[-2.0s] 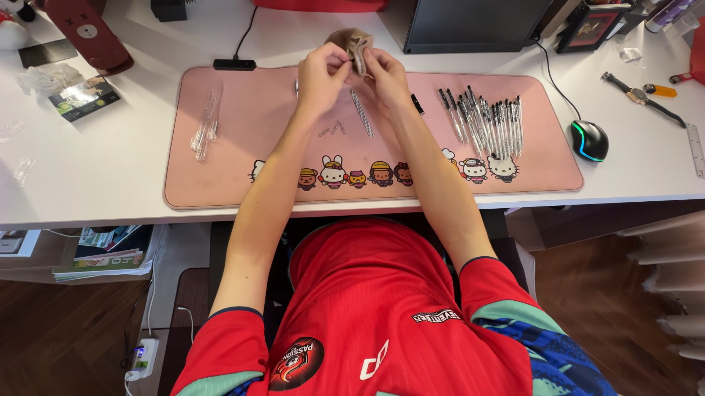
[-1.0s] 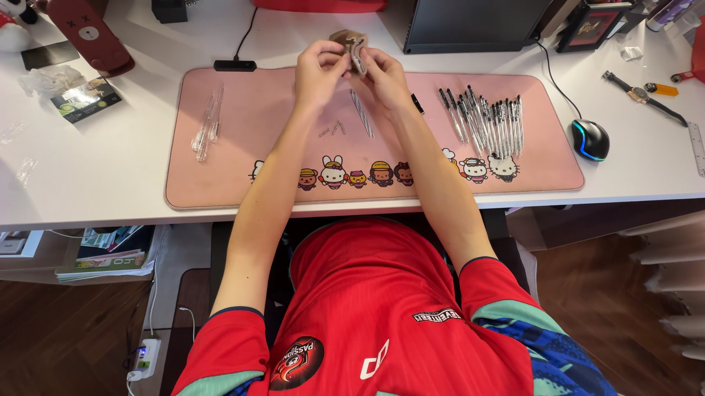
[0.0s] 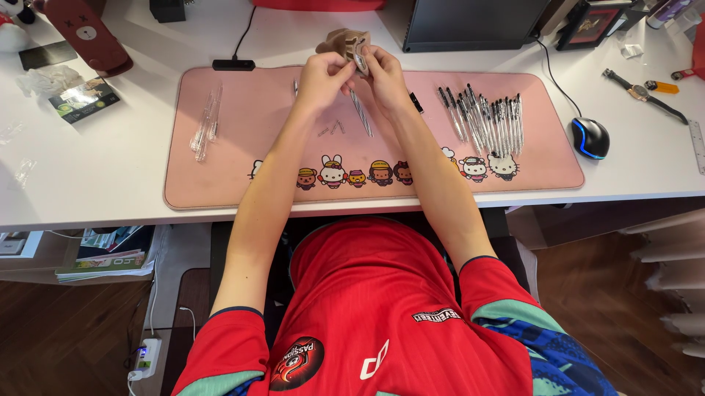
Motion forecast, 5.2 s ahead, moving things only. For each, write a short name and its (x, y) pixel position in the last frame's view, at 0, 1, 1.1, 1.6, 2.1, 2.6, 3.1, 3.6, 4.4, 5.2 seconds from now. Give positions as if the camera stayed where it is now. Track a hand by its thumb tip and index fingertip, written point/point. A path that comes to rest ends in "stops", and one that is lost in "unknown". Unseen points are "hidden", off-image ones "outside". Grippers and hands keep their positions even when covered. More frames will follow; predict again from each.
black pen clicker top: hidden (333, 37) (332, 39) (352, 56) (367, 57) (371, 51) (370, 51) (363, 55) (352, 57) (361, 43)
clear pen barrel with ink refill: (295, 87) hidden hidden hidden hidden (338, 90) (336, 89) (331, 91) (328, 89) (341, 82)
left hand: (355, 64)/(354, 74) (327, 47)/(325, 63) (327, 50)/(328, 63) (340, 54)/(341, 61) (303, 78)/(292, 77) (358, 65)/(357, 77) (356, 65)/(356, 75) (354, 62)/(354, 72) (351, 58)/(351, 67) (352, 66)/(357, 74)
right hand: (364, 48)/(357, 58) (383, 54)/(376, 50) (372, 74)/(363, 56) (366, 49)/(362, 45) (376, 43)/(374, 44) (381, 35)/(381, 39) (380, 35)/(379, 39) (369, 42)/(370, 45) (356, 49)/(355, 57) (362, 45)/(365, 31)

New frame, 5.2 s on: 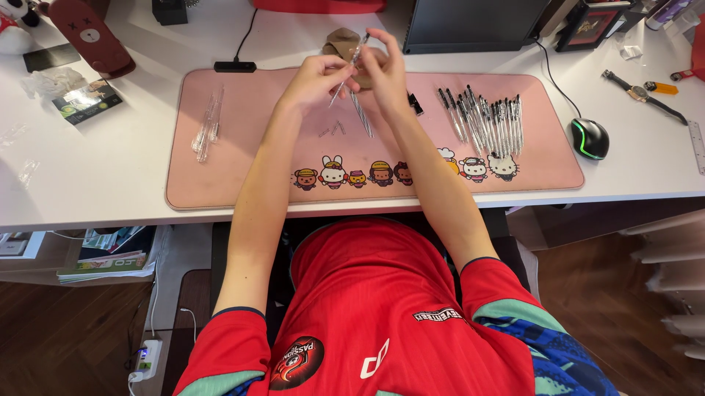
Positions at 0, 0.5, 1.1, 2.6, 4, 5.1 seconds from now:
black pen clicker top: (361, 45) (366, 47) (363, 46) (368, 45) (326, 71) (377, 61)
clear pen barrel with ink refill: (342, 84) (342, 85) (340, 84) (342, 82) (356, 55) (390, 95)
left hand: (352, 68)/(357, 76) (356, 69)/(360, 75) (353, 67)/(354, 74) (355, 65)/(356, 75) (332, 42)/(348, 56) (382, 77)/(381, 77)
right hand: (362, 48)/(365, 34) (358, 55)/(370, 43) (353, 57)/(368, 29) (356, 56)/(368, 33) (370, 47)/(368, 53) (394, 105)/(393, 105)

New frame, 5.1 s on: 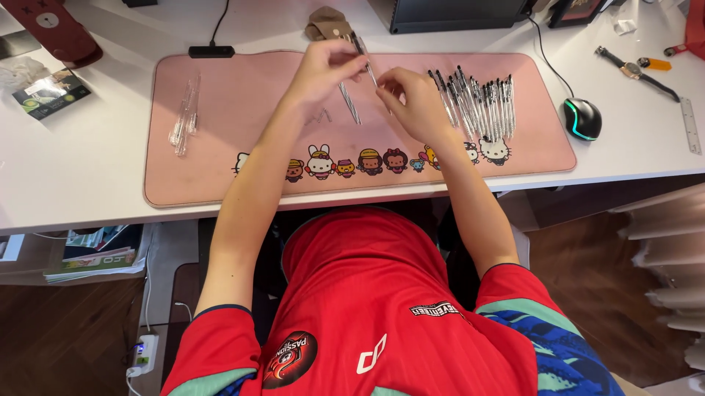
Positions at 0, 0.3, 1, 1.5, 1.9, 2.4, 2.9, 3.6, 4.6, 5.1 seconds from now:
brown cloth sock: (331, 27) (331, 27) (331, 27) (333, 21) (328, 10) (313, 8) (303, 12) (307, 14) (316, 14) (337, 16)
black pen clicker top: (358, 43) (409, 60) (418, 73) stops
clear pen barrel with ink refill: (373, 79) (422, 86) (431, 99) stops
empty clear pen barrel: hidden hidden hidden (289, 4) (325, 16) (331, 11) (333, 13) (337, 20) (345, 17) (338, 44)
left hand: (366, 60)/(366, 60) (307, 17)/(308, 17) (198, 101)/(202, 100) (281, 25)/(282, 37) (315, 29)/(315, 37) (323, 29)/(319, 39) (323, 29)/(318, 37) (331, 33)/(323, 42) (334, 43)/(321, 39) (338, 54)/(327, 49)
right hand: (379, 90)/(379, 89) (435, 92)/(432, 96) (370, 62)/(369, 51) (342, 42)/(340, 42) (344, 16)/(346, 18) (338, 23)/(335, 17) (334, 26)/(333, 34) (333, 26)/(326, 34) (339, 21)/(334, 33) (365, 14)/(356, 14)

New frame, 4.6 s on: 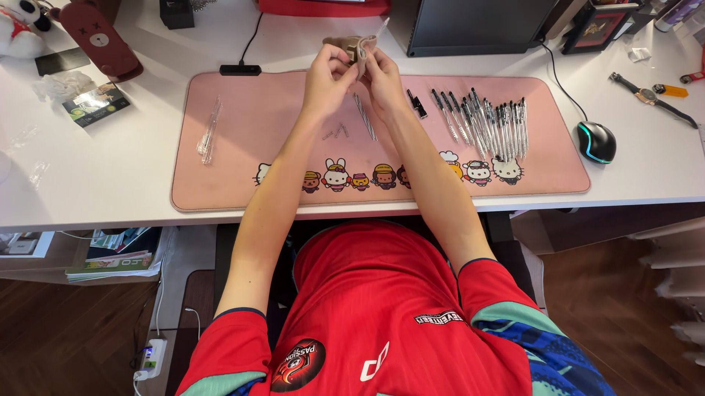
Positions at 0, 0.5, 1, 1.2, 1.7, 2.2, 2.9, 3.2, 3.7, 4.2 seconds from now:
brown cloth sock: (352, 49) (368, 48) (369, 51) (361, 55) (359, 54) stops
empty clear pen barrel: (369, 44) (361, 68) (357, 57) (334, 47) (345, 45) (356, 65) (362, 54) (358, 61) (362, 62) (363, 63)
left hand: (357, 68)/(346, 64) (361, 78)/(352, 73) (351, 56)/(346, 55) (349, 54)/(348, 45) (347, 55)/(345, 48) (357, 63)/(347, 69) (357, 69)/(354, 78) (353, 70)/(347, 74) stops
right hand: (363, 47)/(357, 58) (387, 41)/(378, 40) (388, 47)/(381, 47) (375, 46)/(375, 60) (371, 46)/(364, 52) (364, 48)/(363, 65) (373, 44)/(370, 61) (365, 46)/(354, 56) (383, 38)/(369, 42) (376, 40)/(365, 45)

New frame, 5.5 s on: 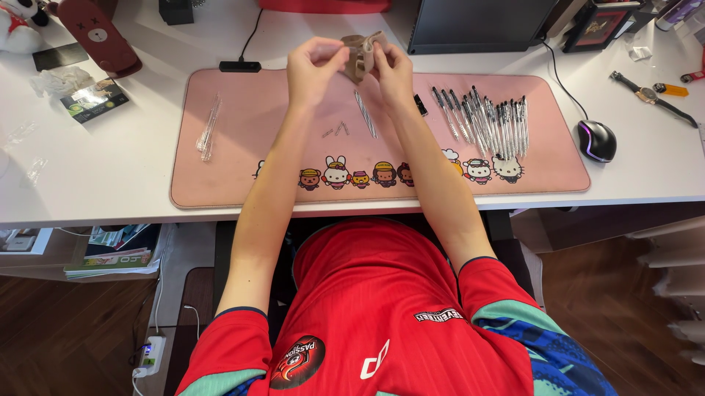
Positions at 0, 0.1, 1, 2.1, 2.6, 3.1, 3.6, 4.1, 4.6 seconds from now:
empty clear pen barrel: (357, 45) (335, 39) (307, 34) (319, 29) (319, 44) (319, 43) (320, 43) (304, 31) (336, 41)
small metal pen spring: (327, 133) (327, 133) (327, 133) (327, 133) hidden hidden hidden hidden (381, 47)
left hand: (348, 51)/(344, 47) (344, 44)/(341, 45) (304, 27)/(312, 33) (302, 24)/(326, 30) (319, 49)/(326, 36) (318, 32)/(324, 37) (319, 30)/(323, 38) (300, 21)/(309, 29) (332, 37)/(338, 37)
right hand: (376, 44)/(367, 50) (372, 44)/(372, 59) (376, 30)/(375, 35) (402, 90)/(398, 90) (329, 133)/(329, 135) (334, 131)/(331, 134) (331, 124)/(333, 131) (357, 52)/(355, 50) (390, 46)/(390, 48)

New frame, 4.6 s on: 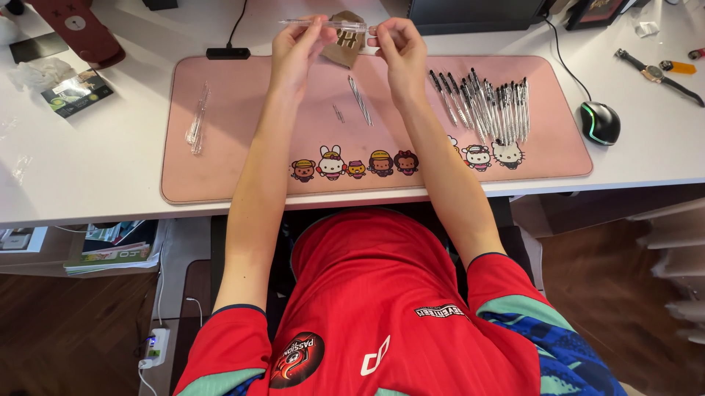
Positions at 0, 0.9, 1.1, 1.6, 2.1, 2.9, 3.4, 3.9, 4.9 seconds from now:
empty clear pen barrel: (324, 24) (335, 28) (340, 29) (361, 47) (323, 56) (305, 31) (301, 62) (302, 58) hidden
thin pen ink refill: hidden hidden hidden hidden (361, 98) (361, 98) (361, 98) (370, 104) (308, 19)
left hand: (319, 20)/(326, 20) (332, 26)/(338, 25) (332, 28)/(343, 23) (356, 58)/(360, 44) (328, 42)/(328, 46) (304, 43)/(303, 48) (305, 70)/(290, 63) (304, 56)/(290, 57) (310, 39)/(313, 42)
right hand: (381, 28)/(381, 30) (381, 27)/(381, 32) (385, 26)/(384, 31) (387, 26)/(390, 20) (347, 27)/(343, 16) (344, 58)/(340, 53) (359, 73)/(367, 79) (378, 85)/(374, 88) (344, 56)/(344, 53)

